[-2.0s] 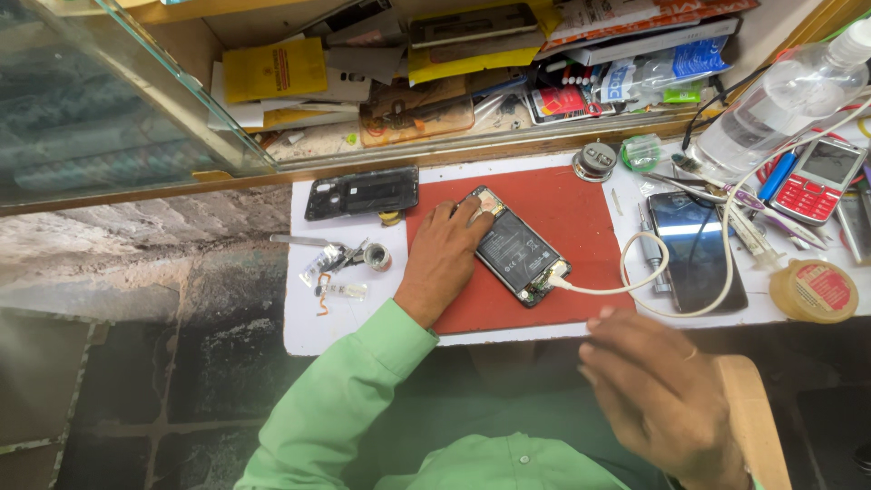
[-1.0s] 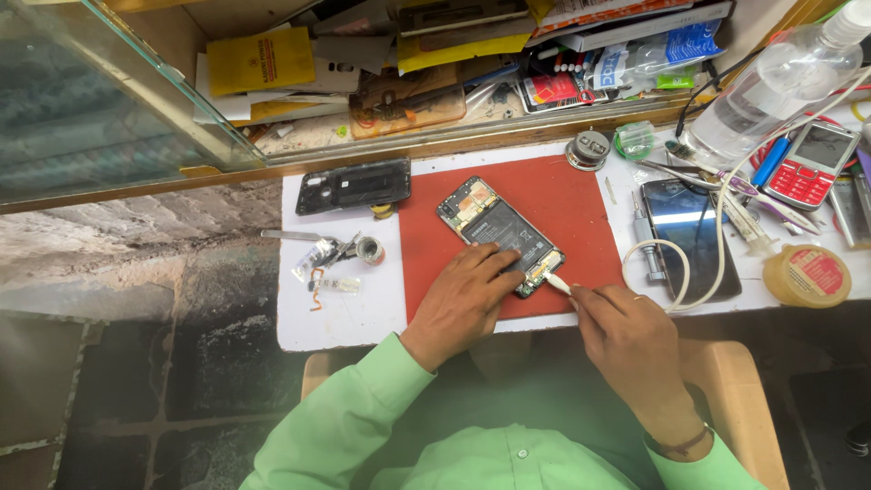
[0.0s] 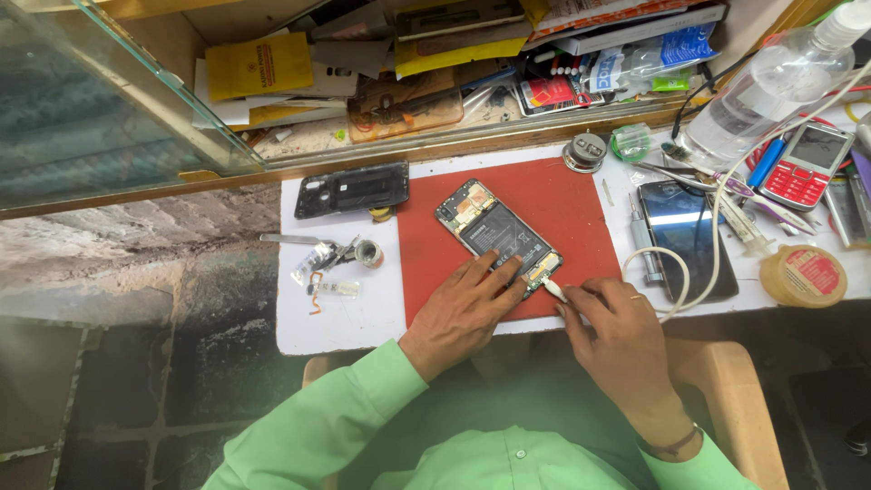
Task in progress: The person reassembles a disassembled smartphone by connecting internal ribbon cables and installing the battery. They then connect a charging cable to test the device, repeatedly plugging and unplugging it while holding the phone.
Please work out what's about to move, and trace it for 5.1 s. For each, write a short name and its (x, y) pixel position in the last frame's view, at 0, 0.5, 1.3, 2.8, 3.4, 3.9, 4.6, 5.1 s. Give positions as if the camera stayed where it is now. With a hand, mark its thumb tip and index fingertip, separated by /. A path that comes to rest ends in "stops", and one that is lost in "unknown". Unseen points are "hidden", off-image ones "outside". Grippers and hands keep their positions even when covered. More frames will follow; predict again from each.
right hand: (563, 307)/(569, 292) (559, 300)/(566, 289) (562, 302)/(569, 295) (566, 299)/(570, 290) (559, 296)/(565, 288) (548, 299)/(552, 276) (559, 306)/(545, 277) (553, 307)/(542, 277)

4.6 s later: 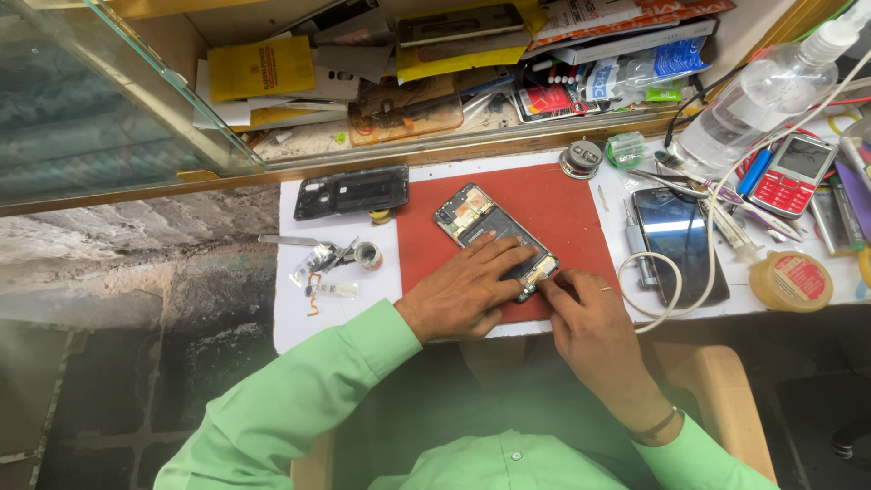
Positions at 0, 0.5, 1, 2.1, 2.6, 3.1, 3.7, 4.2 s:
opened smartphone with exposed battery: (495, 240) (495, 240) (492, 241) (491, 243) (493, 244) (502, 249) (507, 241) (511, 228)
white charging cable: (655, 255) (654, 254) (651, 257) (652, 255) (652, 255) (658, 240) (665, 231) (662, 221)
left hand: (492, 308)/(521, 290) (492, 310)/(517, 290) (498, 310)/(515, 292) (498, 292)/(507, 241) (479, 281)/(492, 197) (494, 281)/(485, 211) (458, 244)/(481, 197) (461, 227)/(477, 212)
right hand: (557, 309)/(543, 280) (551, 309)/(540, 279) (550, 311)/(541, 281) (513, 317)/(538, 279) (517, 303)/(541, 279) (536, 306)/(556, 273) (559, 287)/(572, 260) (576, 254)/(579, 239)

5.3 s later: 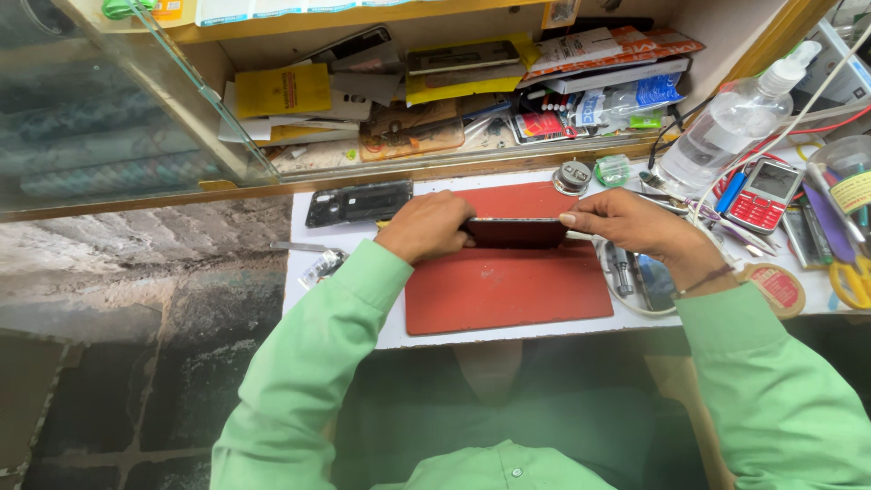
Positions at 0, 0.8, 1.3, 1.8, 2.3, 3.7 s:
left hand: (467, 244)/(462, 229) (463, 248)/(461, 231) (509, 245)/(512, 230) stops

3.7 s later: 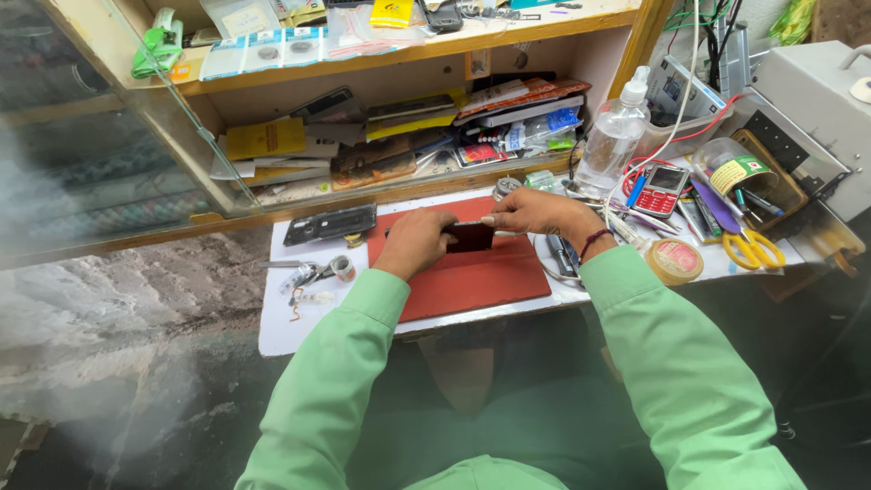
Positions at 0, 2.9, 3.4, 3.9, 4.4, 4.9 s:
opened smartphone with exposed battery: (442, 238) (435, 246) (437, 264) (437, 273) stops
white charging cable: (540, 265) (559, 236) (559, 236) (567, 230) stops
left hand: (451, 237)/(454, 227) (442, 247)/(446, 243) (441, 278)/(452, 258) (453, 298)/(452, 270) (485, 296)/(480, 264) (489, 294)/(485, 263)
right hand: (485, 223)/(492, 229) (619, 152)/(627, 146) (529, 283)/(526, 273) (504, 273)/(502, 264) stops

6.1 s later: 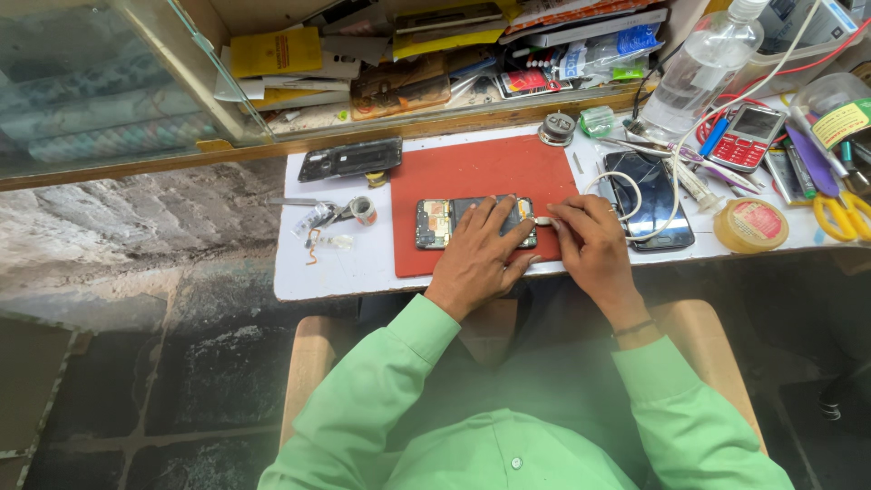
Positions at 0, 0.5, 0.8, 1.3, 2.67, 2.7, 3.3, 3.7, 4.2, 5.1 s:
left hand: (534, 259)/(530, 219) (533, 261)/(529, 220) (533, 262)/(529, 219) (530, 261)/(515, 207) (503, 247)/(502, 207) (504, 246)/(503, 205) (477, 247)/(468, 188) (512, 262)/(511, 186) (516, 263)/(509, 198) (505, 263)/(497, 180)
right hand: (557, 222)/(553, 208) (555, 230)/(547, 220) (552, 231)/(542, 222) (549, 237)/(536, 222) (552, 240)/(535, 224) (552, 241)/(535, 224) (535, 239)/(532, 220) (522, 230)/(523, 220) (529, 211)/(532, 204) (532, 196)/(536, 192)

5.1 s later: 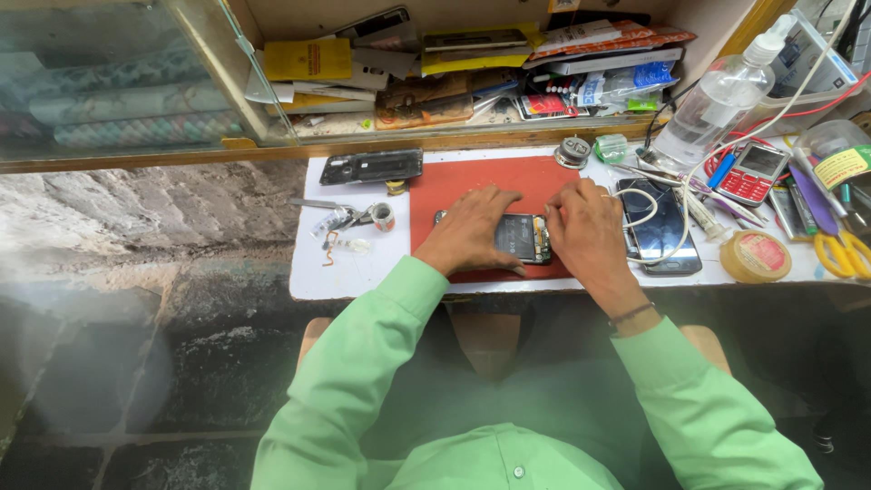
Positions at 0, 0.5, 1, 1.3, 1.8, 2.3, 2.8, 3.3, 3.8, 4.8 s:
opened smartphone with exposed battery: (493, 237) (491, 236) (493, 235) (493, 236) (491, 237) (491, 236) (491, 236) (492, 235) (491, 236) (495, 214)
left hand: (519, 274)/(516, 194) (490, 270)/(476, 206) (503, 269)/(489, 211) (506, 269)/(490, 210) (506, 271)/(490, 211) (505, 269)/(489, 213) (507, 267)/(490, 215) (507, 268)/(490, 214) (495, 268)/(487, 208) (476, 229)/(479, 200)
right hand: (549, 212)/(553, 208) (549, 243)/(551, 235) (544, 247)/(548, 241) (543, 249)/(546, 244) (525, 254)/(518, 231) (524, 253)/(515, 233) (531, 256)/(520, 240) (558, 252)/(544, 237) (525, 270)/(520, 249) (533, 221)/(521, 206)

